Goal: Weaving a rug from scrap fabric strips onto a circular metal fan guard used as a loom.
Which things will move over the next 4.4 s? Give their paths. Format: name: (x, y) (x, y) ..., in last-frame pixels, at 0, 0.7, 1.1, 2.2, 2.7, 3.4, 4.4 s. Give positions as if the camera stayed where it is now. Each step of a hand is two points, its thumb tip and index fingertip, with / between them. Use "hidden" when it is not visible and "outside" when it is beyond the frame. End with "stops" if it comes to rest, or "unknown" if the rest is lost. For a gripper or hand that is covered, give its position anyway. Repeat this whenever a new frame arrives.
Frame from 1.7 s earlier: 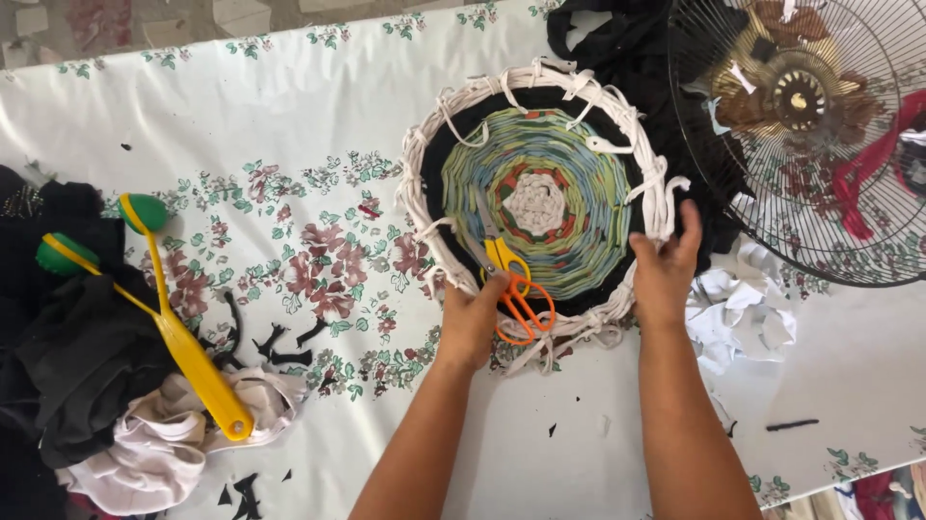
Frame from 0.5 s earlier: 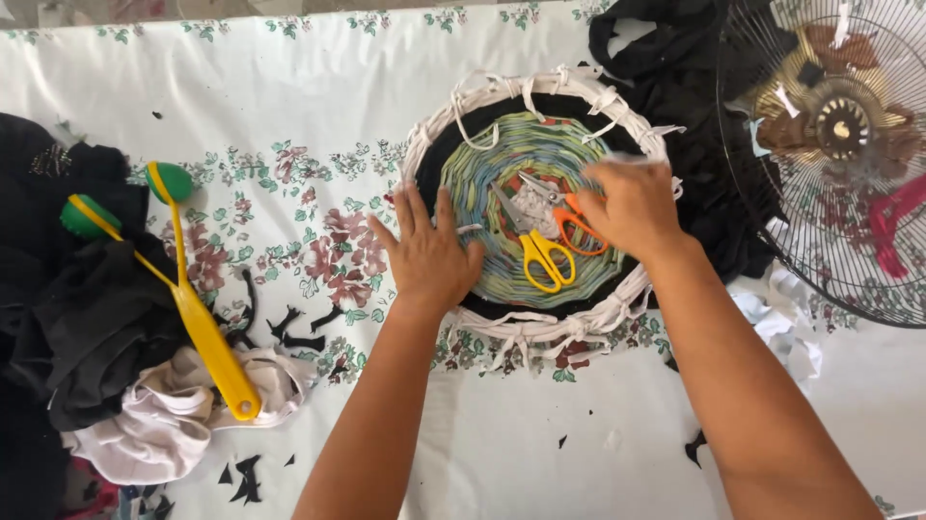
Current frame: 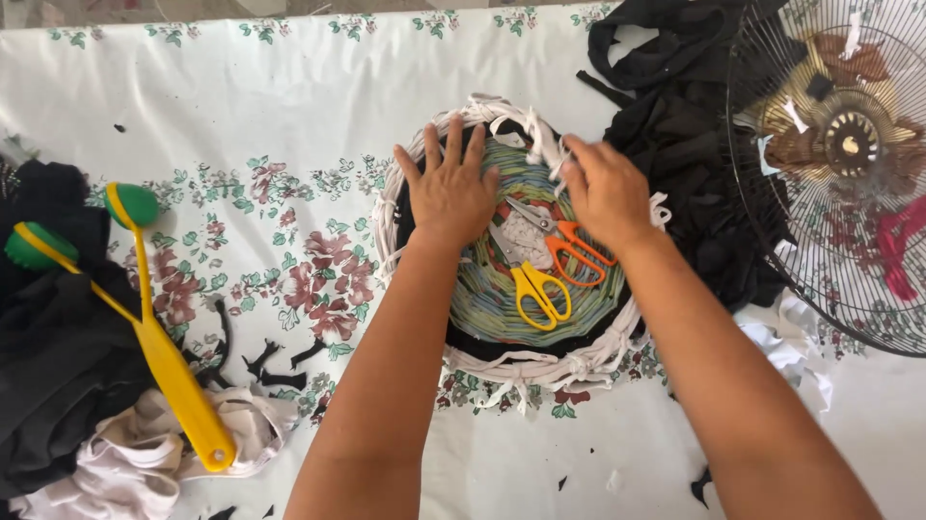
round woven fabric rug: (521, 248) (527, 254) (520, 260) (530, 257) (531, 261) (467, 261) (493, 263)
left hand: (493, 171)/(476, 126) (507, 181)/(473, 129) (521, 171)/(489, 120) (503, 170)/(473, 125) (510, 178)/(480, 131) (417, 262)/(402, 205) (493, 360)/(451, 284)
right hand: (560, 170)/(564, 136) (675, 115)/(651, 103) (560, 183)/(567, 138) (591, 356)/(604, 240) (518, 486)/(496, 393) (563, 202)/(572, 166) (698, 224)/(702, 217)

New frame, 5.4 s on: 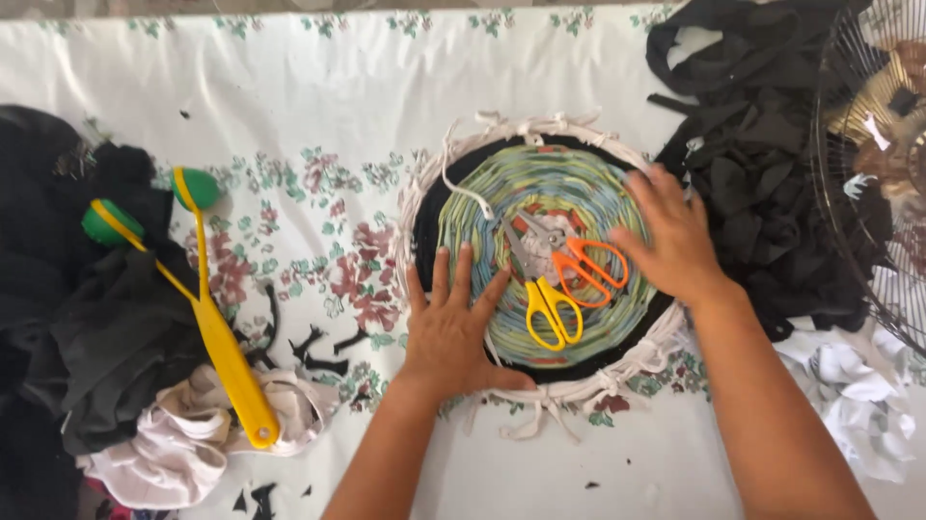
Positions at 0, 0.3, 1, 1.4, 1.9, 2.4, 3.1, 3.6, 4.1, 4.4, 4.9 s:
round woven fabric rug: (543, 257) (542, 257) (535, 261) (549, 257) (549, 259) (554, 272) (539, 294) stops
yellow-handled scissors: (541, 295) (541, 295) (541, 295) (541, 295) (541, 295) (552, 325) (578, 386) outside (561, 501) stops
left hand: (531, 386)/(503, 265) (522, 330)/(484, 237) (613, 436)/(625, 382) (503, 208)/(459, 161) (561, 345)/(507, 238) (515, 429)/(477, 289) (510, 410)/(509, 399) (503, 436)/(508, 440) (505, 442)/(507, 425) (504, 441)/(510, 426) (511, 443)/(511, 433)
right hand: (608, 245)/(630, 181) (637, 249)/(669, 210) (460, 173)/(488, 126) (589, 169)/(609, 127) (614, 194)/(648, 163) (539, 331)/(562, 287) (600, 375)/(578, 329) (593, 511)/(584, 500) (555, 483)/(555, 473) (553, 494)/(570, 480) (557, 495)/(570, 480)

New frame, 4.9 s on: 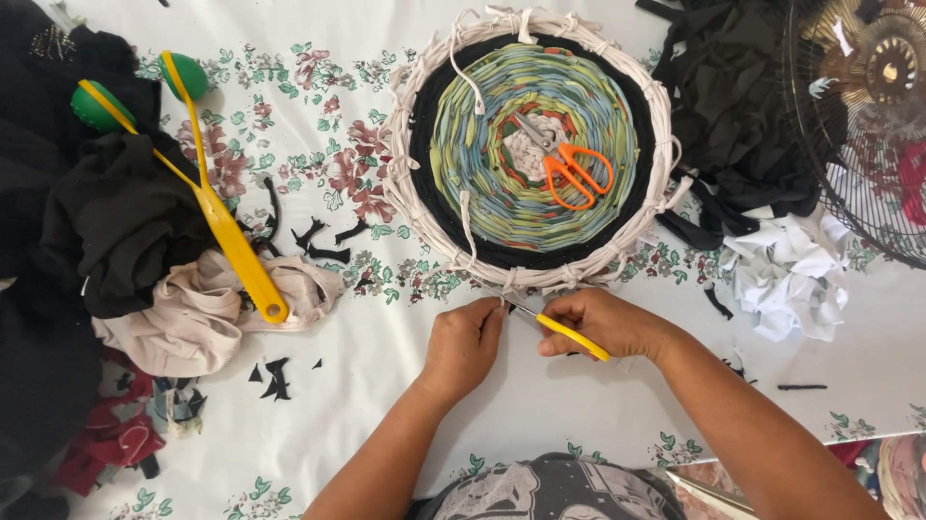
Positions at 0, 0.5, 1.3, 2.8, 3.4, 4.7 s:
yellow-handled scissors: (550, 322) (545, 326) (617, 324) (555, 299) (554, 303) (559, 326)
left hand: (500, 311)/(499, 305) (494, 314)/(497, 312) (403, 309)/(404, 292) (508, 319)/(515, 332) (501, 320)/(511, 331) (472, 295)/(469, 295)
right hand: (541, 354)/(553, 345) (533, 356)/(541, 346) (609, 367)/(612, 341) (560, 342)/(582, 313) (555, 341)/(576, 323) (552, 364)/(574, 340)

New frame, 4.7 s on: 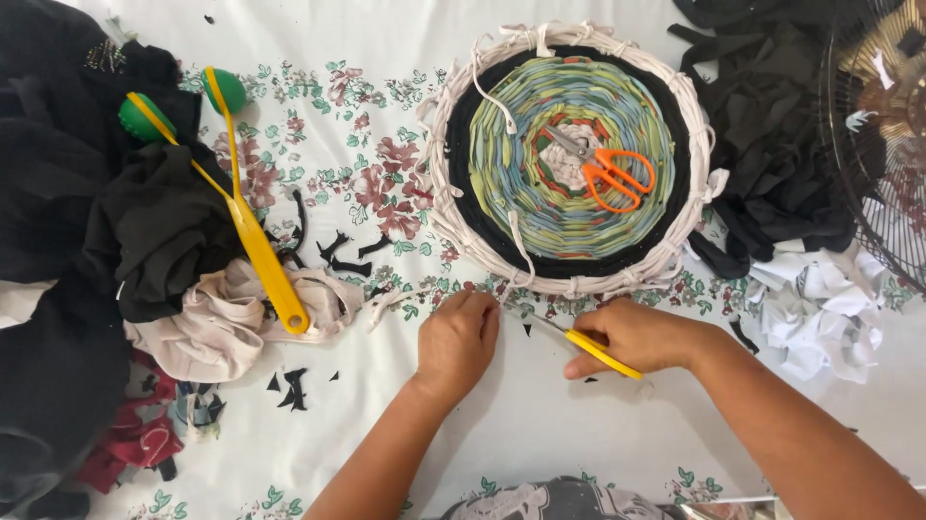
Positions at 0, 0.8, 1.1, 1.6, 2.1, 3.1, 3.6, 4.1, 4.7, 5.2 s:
yellow-handled scissors: (577, 339) (553, 317) (556, 321) (551, 320) (550, 320) (596, 341) (580, 334) (553, 317) stops
left hand: (491, 305)/(487, 305) (480, 321)/(499, 294) (478, 321)/(496, 297) (478, 319)/(498, 297) (478, 314)/(496, 295) (501, 263)/(521, 254) (497, 281)/(502, 275) (491, 297)/(494, 293) (494, 296)/(486, 298) (490, 297)/(487, 299)
right hand: (569, 377)/(592, 355) (539, 356)/(569, 341) (543, 358)/(567, 342) (539, 363)/(568, 339) (537, 366)/(567, 337) (586, 367)/(594, 373) (586, 336)/(578, 371) (536, 330)/(551, 353) (527, 343)/(564, 355) (528, 346)/(566, 346)

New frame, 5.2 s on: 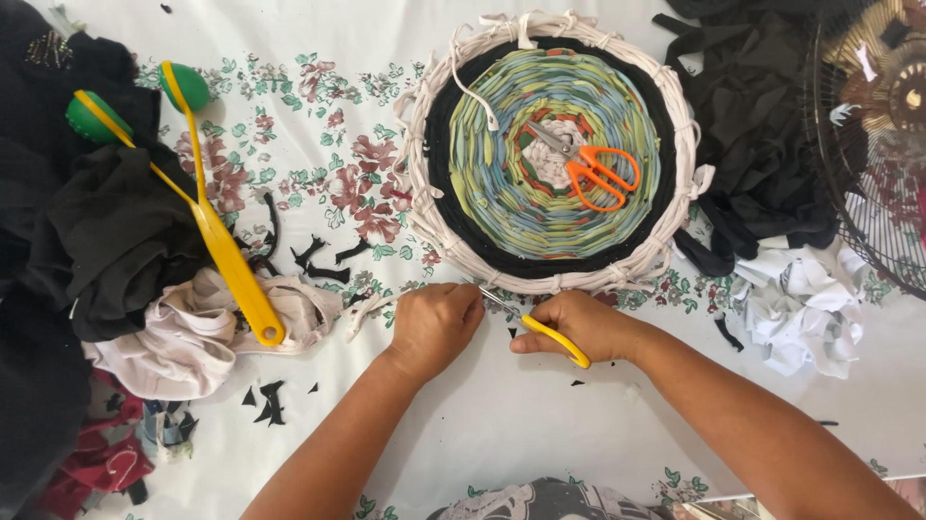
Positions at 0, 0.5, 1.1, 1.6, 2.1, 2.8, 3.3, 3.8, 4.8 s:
round woven fabric rug: (553, 155) (553, 155) (562, 144) (663, 152) (771, 180) (812, 205) (833, 203) (726, 185) (726, 185)
yellow-handled scissors: (534, 325) (538, 325) (620, 311) (693, 290) (812, 337) (904, 349) (803, 419) (781, 410) (639, 297)
left hand: (476, 302)/(472, 303) (482, 300)/(481, 296) (475, 192)/(473, 184) (568, 205)/(566, 203) (670, 251)/(670, 243) (655, 291)/(663, 283) (670, 348)/(661, 322) (646, 343)/(665, 328) (538, 236)/(539, 237)
right hand: (515, 350)/(553, 349) (516, 348)/(552, 349) (594, 354)/(613, 337) (663, 314)/(698, 258) (767, 355)/(803, 307) (859, 359)/(906, 329) (796, 453)/(750, 401) (779, 447)/(739, 402) (620, 301)/(637, 325)

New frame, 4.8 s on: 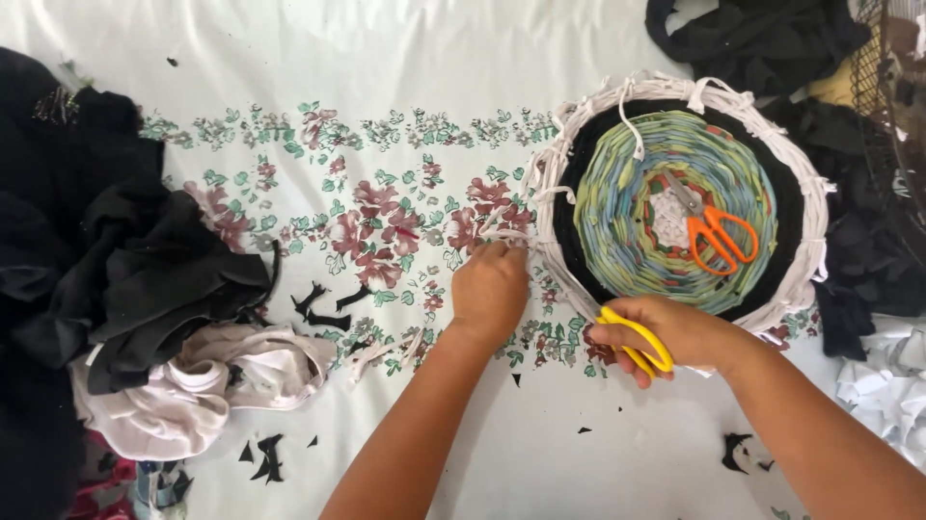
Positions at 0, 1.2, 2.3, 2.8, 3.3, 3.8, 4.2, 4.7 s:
round woven fabric rug: (680, 220) (680, 220) (680, 220) (680, 220) (680, 220) (680, 220) (680, 220) (699, 232)
yellow-handled scissors: (615, 324) (565, 283) (612, 342) (578, 336) (572, 327) (569, 325) (563, 329) (627, 227)
left hand: (515, 262)/(515, 263) (499, 287)/(518, 256) (536, 274)/(539, 267) (529, 283)/(532, 277) (520, 301)/(555, 280) (515, 305)/(551, 278) (500, 298)/(529, 271) (562, 249)/(563, 228)
right hand: (597, 328)/(614, 352) (539, 302)/(572, 320) (596, 353)/(605, 376) (569, 330)/(544, 345) (566, 312)/(544, 341) (551, 316)/(551, 355) (547, 324)/(554, 354) (599, 227)/(661, 186)

